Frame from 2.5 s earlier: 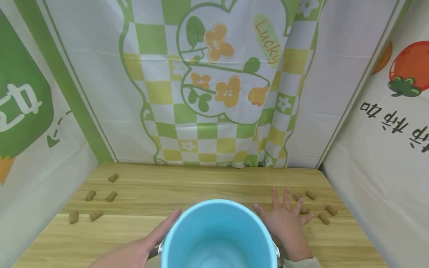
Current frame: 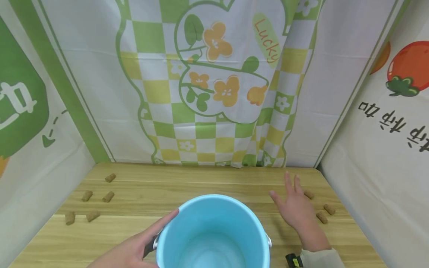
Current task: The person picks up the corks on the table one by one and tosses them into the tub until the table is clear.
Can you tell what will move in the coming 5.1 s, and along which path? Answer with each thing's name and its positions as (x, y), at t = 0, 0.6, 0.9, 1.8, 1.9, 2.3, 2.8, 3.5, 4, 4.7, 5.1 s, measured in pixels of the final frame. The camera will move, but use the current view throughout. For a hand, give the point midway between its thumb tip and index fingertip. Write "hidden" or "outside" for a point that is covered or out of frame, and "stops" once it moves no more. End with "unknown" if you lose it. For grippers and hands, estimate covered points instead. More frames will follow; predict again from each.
right hand: (272, 179) (284, 178) (288, 180) (302, 182) (307, 182) (322, 185) (331, 196) (329, 201) (322, 203) (317, 205) (319, 207)

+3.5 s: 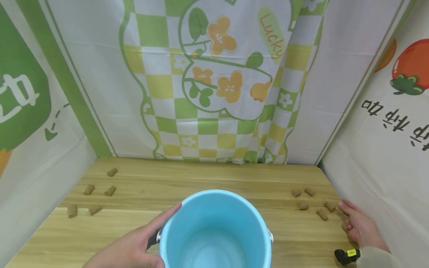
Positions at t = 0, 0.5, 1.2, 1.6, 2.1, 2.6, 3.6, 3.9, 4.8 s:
right hand: (330, 199) (323, 200) (318, 202) (319, 205) (323, 204) (320, 201) (325, 201) (327, 200) (330, 201)

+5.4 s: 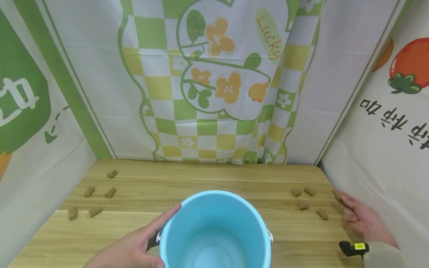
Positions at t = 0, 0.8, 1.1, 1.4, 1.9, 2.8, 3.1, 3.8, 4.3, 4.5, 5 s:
brown cork: (338, 196) (322, 175) (316, 171) (310, 169) (302, 173) (281, 187) (273, 193) (261, 200) (255, 206) (255, 207) (252, 208)
right hand: (332, 191) (318, 171) (312, 167) (304, 167) (297, 170) (276, 183) (269, 188) (257, 196) (251, 202) (249, 203) (247, 204)

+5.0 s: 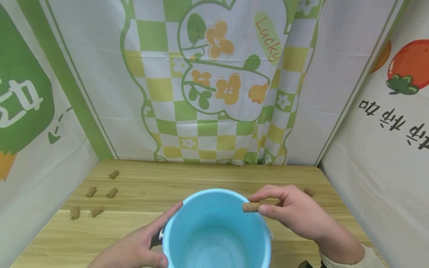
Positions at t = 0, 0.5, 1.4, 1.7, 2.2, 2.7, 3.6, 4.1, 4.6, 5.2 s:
brown cork: (251, 207) (190, 260) stops
right hand: (247, 203) (246, 202) (253, 195) (258, 190) (269, 181) (288, 179) (306, 185) (314, 189) (319, 195) (314, 199)

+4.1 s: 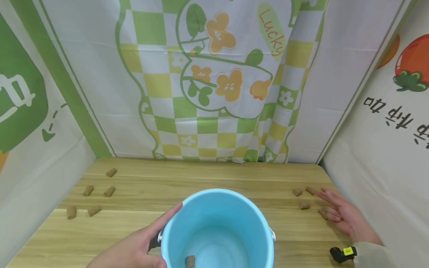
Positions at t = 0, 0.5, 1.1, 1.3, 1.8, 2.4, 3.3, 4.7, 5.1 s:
right hand: (316, 188) (321, 194) (316, 198) (312, 200) (313, 205) (314, 207) (314, 206) (314, 207) (316, 204)

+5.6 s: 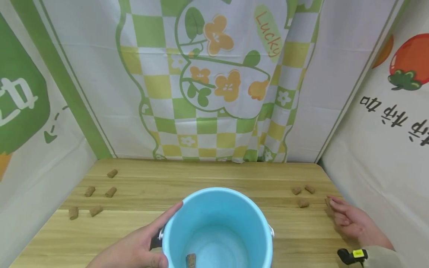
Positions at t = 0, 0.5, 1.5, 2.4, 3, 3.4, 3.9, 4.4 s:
brown cork: (328, 203) (323, 193) (311, 186) (296, 183) (284, 189) (277, 192) (268, 200) (260, 208)
right hand: (321, 196) (316, 187) (305, 179) (289, 181) (277, 186) (270, 189) (257, 197) (249, 205)

